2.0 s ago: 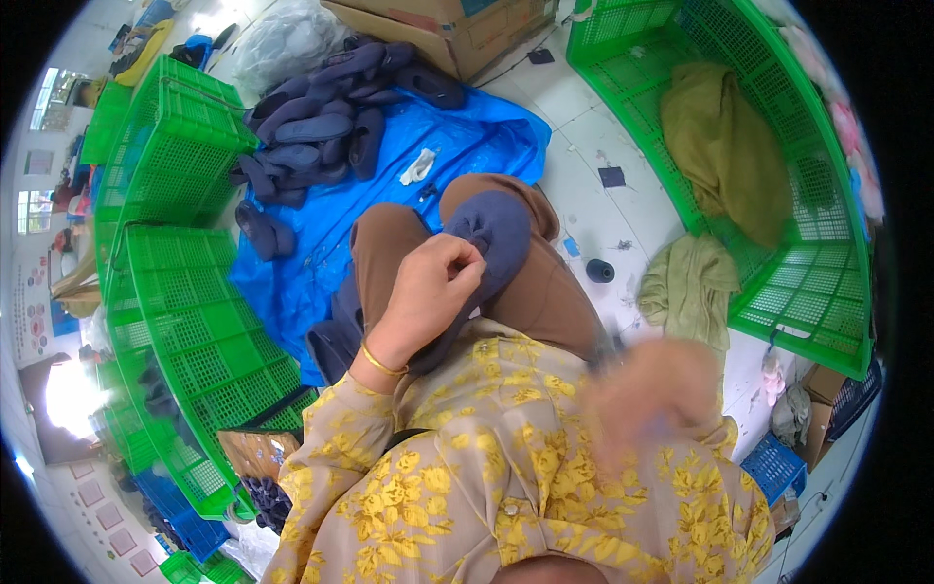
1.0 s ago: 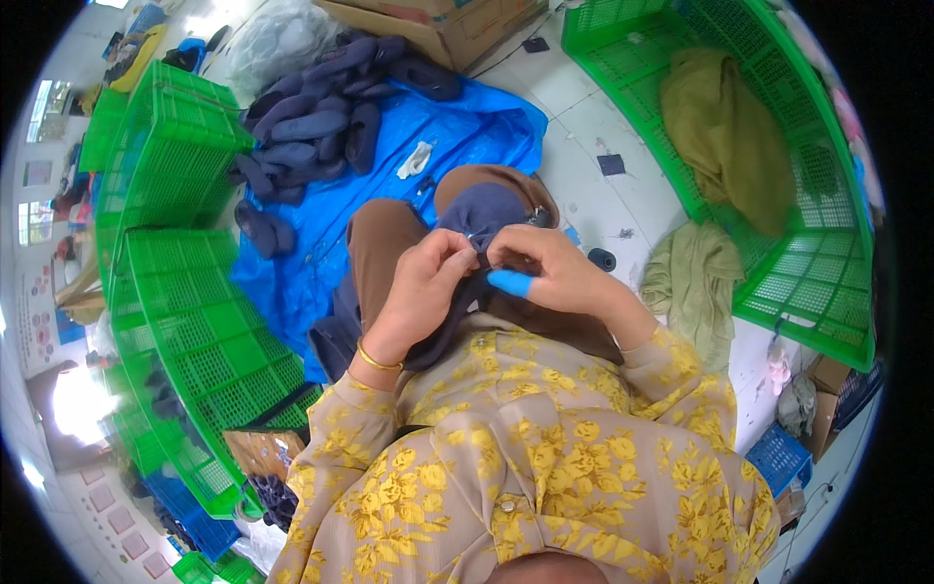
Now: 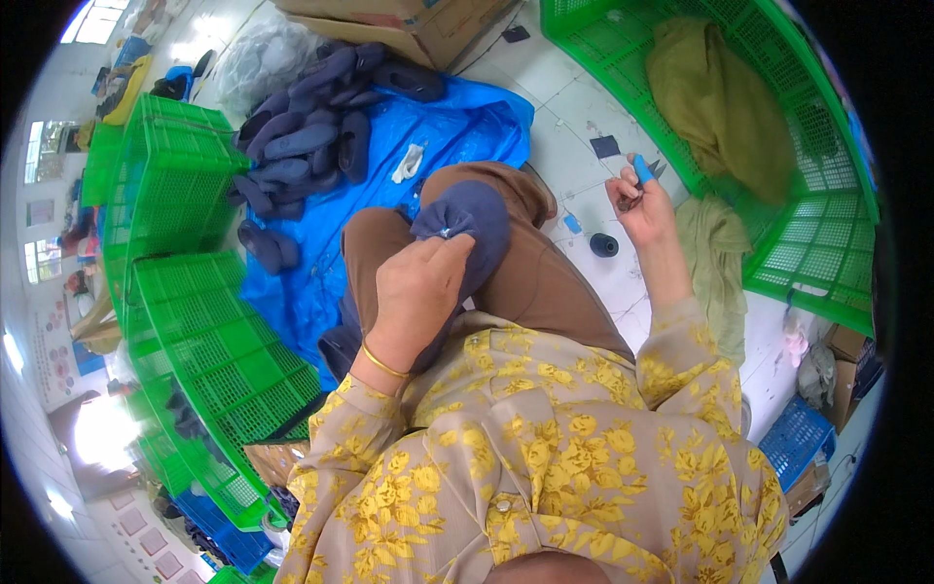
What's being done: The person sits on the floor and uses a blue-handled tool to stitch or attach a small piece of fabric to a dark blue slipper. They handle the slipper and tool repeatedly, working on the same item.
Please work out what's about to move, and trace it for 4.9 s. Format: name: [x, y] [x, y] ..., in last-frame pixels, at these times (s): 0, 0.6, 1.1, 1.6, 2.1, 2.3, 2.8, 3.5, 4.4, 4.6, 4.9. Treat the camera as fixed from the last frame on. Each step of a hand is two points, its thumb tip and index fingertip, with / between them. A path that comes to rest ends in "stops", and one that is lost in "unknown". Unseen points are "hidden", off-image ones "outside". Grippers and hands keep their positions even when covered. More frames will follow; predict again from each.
dark blue slipper with bow: [455, 263] [455, 265] [448, 273] [448, 276] [441, 278] [440, 278] [442, 279] [449, 270] [443, 283] [449, 283] [450, 278]
black thread snips: [647, 178] [760, 194] [541, 219] [518, 218] [526, 210] [520, 226] [528, 229] hidden [516, 211] [540, 256] [537, 263]
left hand: [460, 255]/[464, 247] [457, 242]/[459, 238] [442, 234]/[445, 240] [446, 240]/[449, 246] [439, 212]/[441, 216] [437, 213]/[439, 212] [439, 245]/[441, 233] [452, 353]/[443, 327] [465, 354]/[468, 345] [465, 353]/[468, 343] [443, 318]/[446, 309]
right hand: [639, 159]/[629, 157] [782, 158]/[773, 145] [511, 260]/[503, 233] [498, 255]/[491, 243] [495, 247]/[477, 223] [487, 267]/[475, 246] [487, 266]/[482, 252] [494, 203]/[497, 200] [492, 264]/[467, 236] [531, 275]/[496, 260] [532, 273]/[493, 263]

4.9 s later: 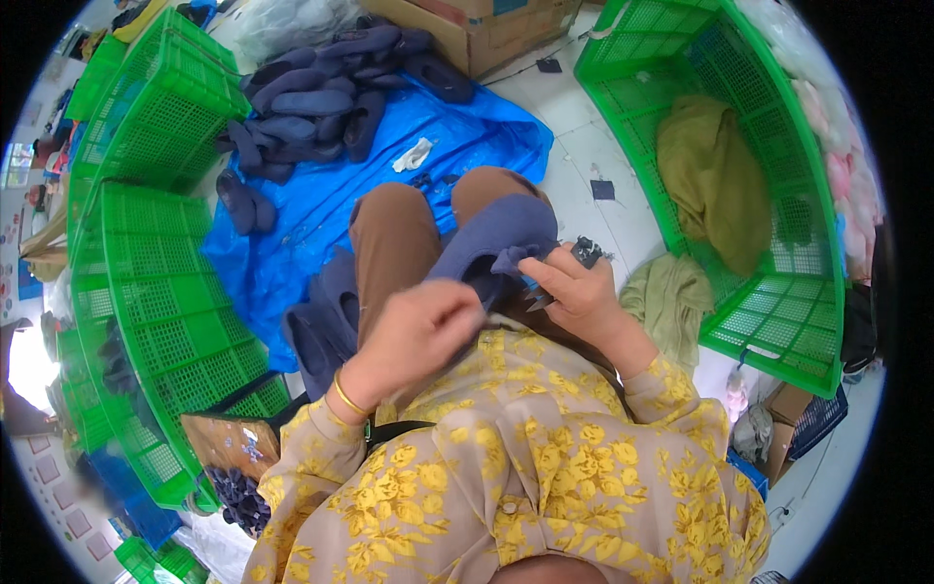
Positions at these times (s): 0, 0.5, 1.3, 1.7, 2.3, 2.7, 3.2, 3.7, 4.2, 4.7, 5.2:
dark blue slipper with bow: [479, 270] [488, 270] [479, 267] [485, 268] [487, 272] [463, 271] [71, 350] hidden hidden hidden hidden
plain dark blue slipper: [311, 350] [311, 350] [311, 350] [311, 350] [311, 350] [311, 350] [311, 350] [314, 350] [441, 277] [456, 258] [456, 258]
black thread snips: [562, 274] [558, 281] [549, 231] [552, 249] [566, 244] [623, 225] [676, 206] [824, 234] [645, 217] stops
left hand: [467, 308]/[470, 300] [496, 241]/[491, 240] [509, 284]/[529, 266] [502, 271]/[512, 251] [483, 250]/[479, 240] [427, 342]/[422, 329] [98, 362]/[103, 354] [340, 373]/[331, 365] [468, 252]/[454, 269] [240, 403]/[231, 396] [229, 472]/[228, 473]
right hand: [551, 284]/[525, 265] [542, 285]/[522, 271] [541, 258]/[547, 239] [550, 284]/[546, 265] [544, 263]/[552, 254] [610, 238]/[616, 244] [664, 210]/[659, 197] [811, 221]/[807, 221] [625, 221]/[627, 209] [633, 220]/[631, 213] [628, 228]/[630, 214]

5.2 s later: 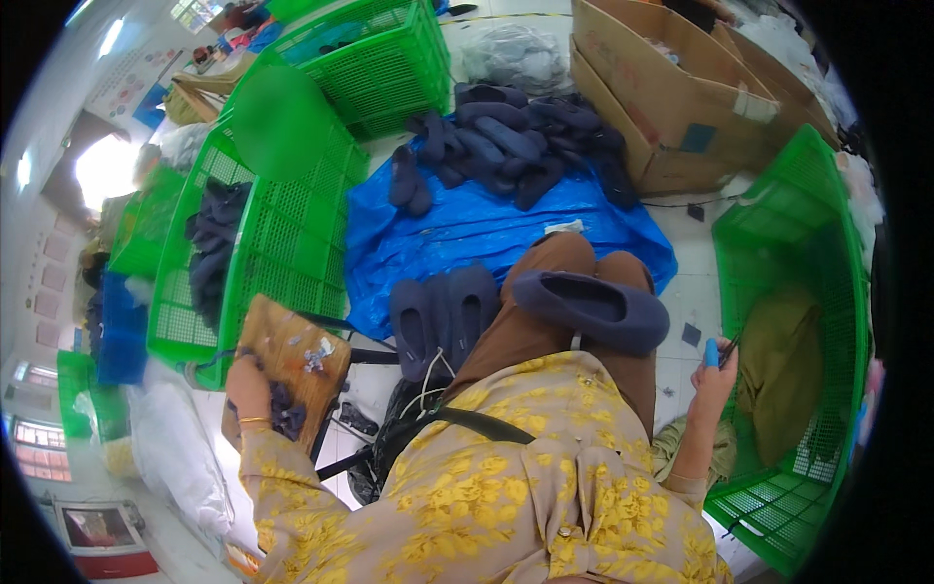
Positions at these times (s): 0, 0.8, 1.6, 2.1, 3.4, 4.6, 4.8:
small dark blue fabric bow: hidden [574, 336] [587, 374] [571, 388] [560, 427] [555, 408] [558, 404]
black thread snips: [725, 353] [623, 356] [632, 383] [644, 382] [615, 425] [600, 393] [604, 389]
left hand: [258, 366]/[255, 366] [556, 321]/[564, 290] [576, 381]/[586, 364] [561, 394]/[570, 377] [552, 420]/[562, 413] [543, 403]/[552, 393] [554, 401]/[561, 392]
right hand: [709, 354]/[715, 343] [601, 361]/[607, 343] [596, 386]/[602, 365] [603, 406]/[609, 378] [610, 446]/[579, 425] [579, 423]/[569, 399] [579, 415]/[569, 391]

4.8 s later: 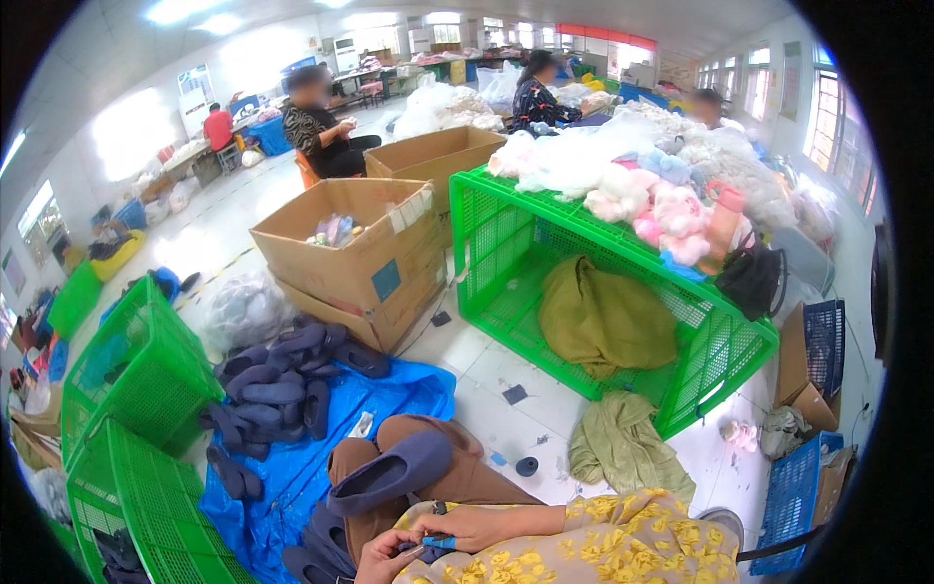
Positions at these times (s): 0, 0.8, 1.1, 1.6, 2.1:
small dark blue fabric bow: [423, 549] [403, 530] [402, 507] [422, 491] [427, 458]
black thread snips: [439, 515] [442, 502] [511, 419] [527, 448] [457, 453]
left hand: [422, 549]/[420, 540] [415, 521]/[413, 518] [399, 516]/[399, 513] [415, 493]/[419, 495] [406, 469]/[414, 476]
right hand: [444, 542]/[417, 538] [432, 530]/[409, 530] [502, 418]/[499, 416] [512, 451]/[498, 433] [438, 461]/[437, 459]

